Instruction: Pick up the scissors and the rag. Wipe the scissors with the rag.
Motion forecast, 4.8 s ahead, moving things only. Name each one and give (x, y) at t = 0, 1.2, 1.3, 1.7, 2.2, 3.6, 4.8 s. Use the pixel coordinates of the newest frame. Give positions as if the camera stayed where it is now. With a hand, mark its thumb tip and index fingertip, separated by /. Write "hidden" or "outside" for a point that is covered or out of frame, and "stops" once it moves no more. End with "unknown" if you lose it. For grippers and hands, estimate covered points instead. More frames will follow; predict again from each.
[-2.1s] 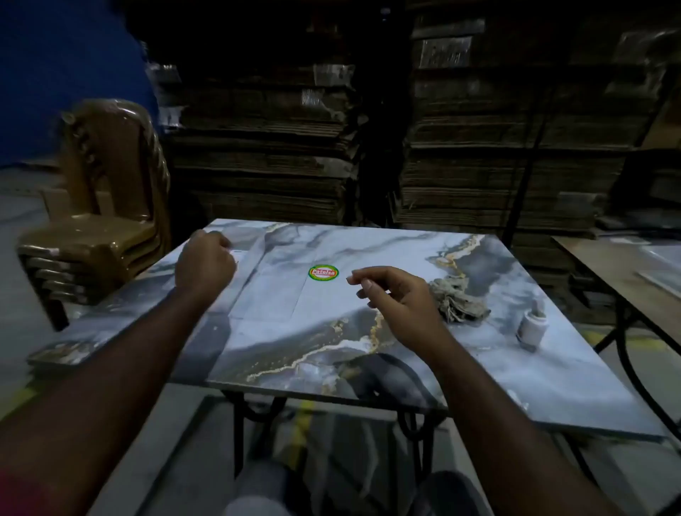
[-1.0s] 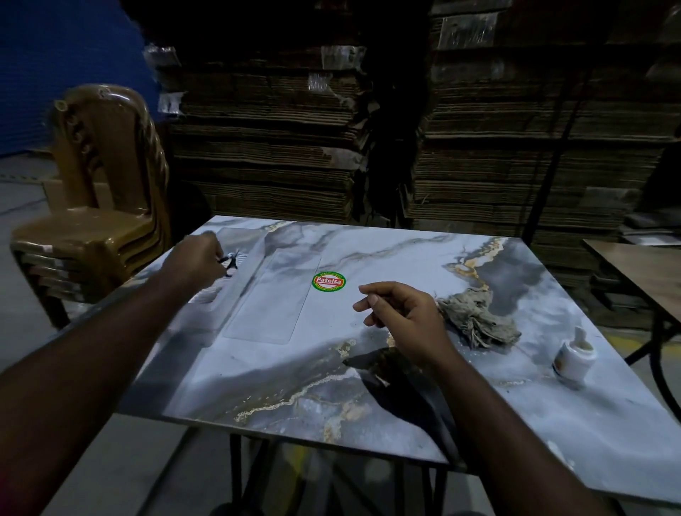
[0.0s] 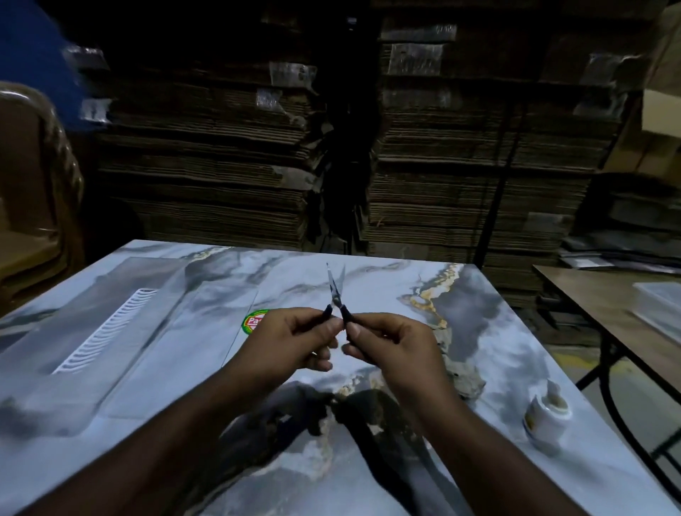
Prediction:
small black-handled scissors: (337, 302) (325, 332) (325, 331) (322, 328) (334, 327) (336, 327) (327, 327)
crumpled grey rag: (460, 372) (420, 313) (407, 317) (356, 336) (356, 340) (366, 336) (344, 346)
left hand: (334, 323)/(344, 328) (321, 332)/(331, 344) (320, 331)/(329, 344) (320, 326)/(329, 342) (332, 332)/(347, 342) (323, 323)/(333, 337) (315, 324)/(323, 340)
right hand: (355, 329)/(347, 317) (431, 283)/(432, 290) (418, 277)/(426, 291) (343, 335)/(343, 329) (347, 350)/(341, 334) (359, 329)/(353, 318) (344, 345)/(339, 340)

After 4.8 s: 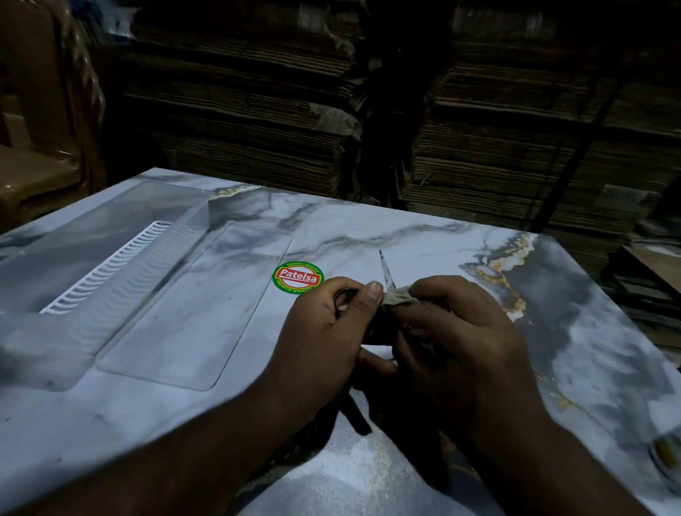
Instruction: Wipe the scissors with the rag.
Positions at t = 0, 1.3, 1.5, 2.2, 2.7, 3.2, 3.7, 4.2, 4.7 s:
small black-handled scissors: (389, 291) (394, 298) (398, 301) (398, 300) (395, 300) (397, 305) (399, 307) (397, 304) (405, 308)
crumpled grey rag: (417, 322) (436, 326) (449, 317) (454, 317) (442, 330) (443, 336) (446, 345) (443, 335) (460, 323)
left hand: (374, 286)/(382, 308) (379, 292)/(386, 312) (380, 290)/(388, 312) (378, 289)/(386, 312) (377, 289)/(385, 311) (382, 294)/(387, 318) (385, 292)/(390, 316) (382, 293)/(387, 316) (389, 300)/(391, 320)
right hand: (410, 319)/(404, 311) (416, 311)/(407, 298) (428, 300)/(420, 290) (433, 301)/(425, 291) (420, 312)/(410, 301) (415, 319)/(420, 317) (414, 321)/(416, 316) (416, 313)/(410, 305) (435, 301)/(433, 305)

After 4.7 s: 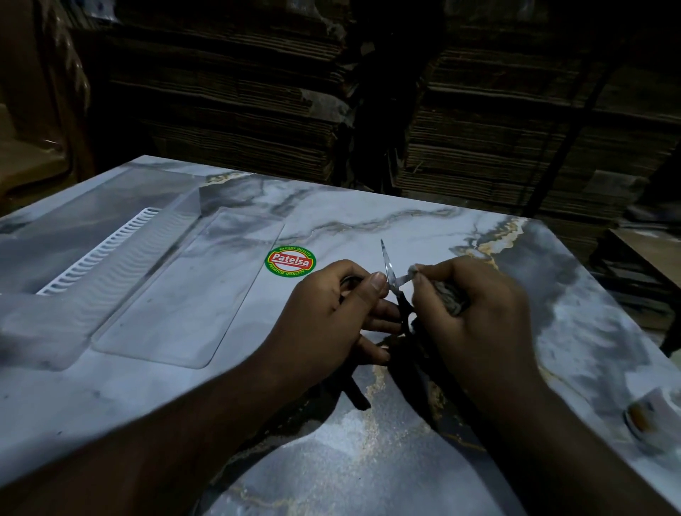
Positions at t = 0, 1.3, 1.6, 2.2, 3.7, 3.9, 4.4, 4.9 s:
crumpled grey rag: (447, 299) (434, 306) (429, 307) (439, 307) (441, 301) (442, 305) (426, 310) (423, 312)
right hand: (423, 279)/(421, 283) (410, 290)/(407, 287) (404, 291)/(405, 288) (416, 289)/(411, 281) (412, 285)/(410, 279) (411, 288)/(408, 281) (401, 294)/(397, 285) (399, 293)/(401, 292)

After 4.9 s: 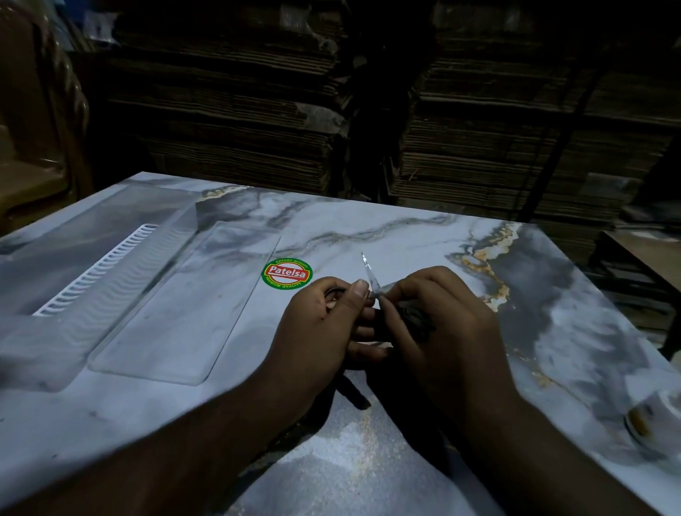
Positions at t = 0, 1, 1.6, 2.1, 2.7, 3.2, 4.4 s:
small black-handled scissors: (378, 294) (370, 299) (375, 296) (389, 307) (382, 296) stops
crumpled grey rag: (416, 320) (400, 328) (414, 316) (435, 315) (424, 318) (417, 323) (429, 312)
left hand: (364, 279)/(371, 305) (360, 284)/(362, 310) (368, 284)/(375, 310) (375, 294)/(377, 314) (363, 285)/(372, 306) stops
right hand: (392, 302)/(394, 301) (394, 314)/(384, 313) (392, 298)/(393, 300) (418, 284)/(421, 288) (412, 279)/(416, 286) (402, 289)/(406, 291) (401, 292)/(405, 293)

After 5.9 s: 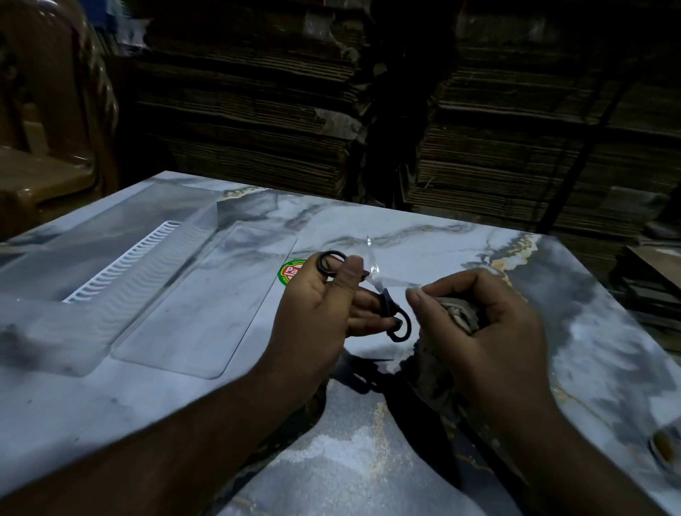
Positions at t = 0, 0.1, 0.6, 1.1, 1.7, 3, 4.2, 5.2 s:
small black-handled scissors: (378, 286) (389, 293) (388, 305) (386, 303) (378, 300) (379, 306) (388, 310) (389, 311)
crumpled grey rag: (442, 340) (445, 341) (430, 336) (425, 336) (421, 341) (416, 372) (407, 372) (413, 383)
left hand: (358, 258)/(359, 280) (371, 268)/(366, 288) (382, 283)/(367, 305) (382, 280)/(374, 306) (367, 264)/(382, 292) (373, 285)/(396, 290) (376, 280)/(411, 279) (376, 287)/(410, 286)
right hand: (415, 298)/(426, 301) (414, 295)/(428, 300) (396, 314)/(403, 313) (391, 311)/(402, 320) (388, 316)/(394, 313) (425, 298)/(412, 333) (411, 307)/(413, 309) (397, 323)/(406, 335)

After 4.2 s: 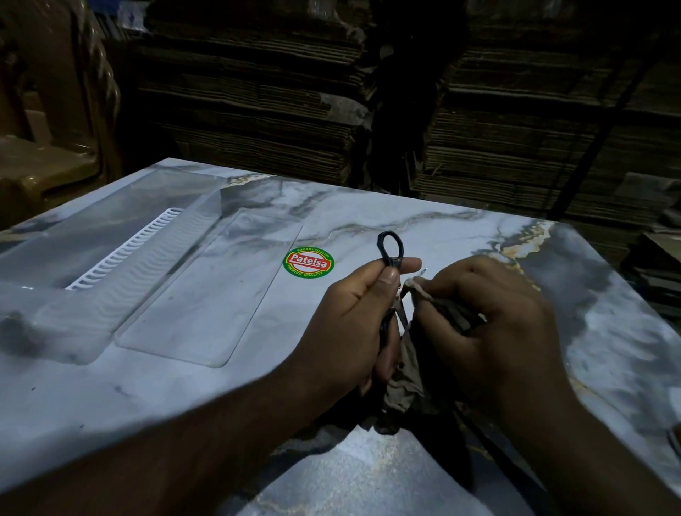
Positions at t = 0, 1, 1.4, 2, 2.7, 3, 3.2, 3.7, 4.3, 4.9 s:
small black-handled scissors: (397, 298) (398, 300) (393, 299) (393, 297) (387, 295) (394, 302) (383, 302) (390, 305) (393, 302) (397, 304)
crumpled grey rag: (417, 362) (423, 373) (416, 375) (418, 365) (410, 370) (415, 374) (415, 367) (414, 367) (412, 359) (422, 349)
left hand: (384, 266)/(421, 266) (385, 274)/(420, 274) (382, 277)/(418, 277) (384, 273)/(416, 269) (380, 273)/(416, 274) (383, 273)/(420, 276) (376, 270)/(413, 271) (380, 266)/(421, 292) (384, 273)/(420, 287) (387, 273)/(426, 283)
right hand: (421, 295)/(423, 297) (406, 311)/(416, 324) (403, 307)/(415, 324) (424, 288)/(430, 303) (400, 310)/(402, 310) (407, 321)/(414, 322) (416, 306)/(412, 303) (413, 312)/(409, 306) (423, 308)/(420, 305) (442, 297)/(448, 299)

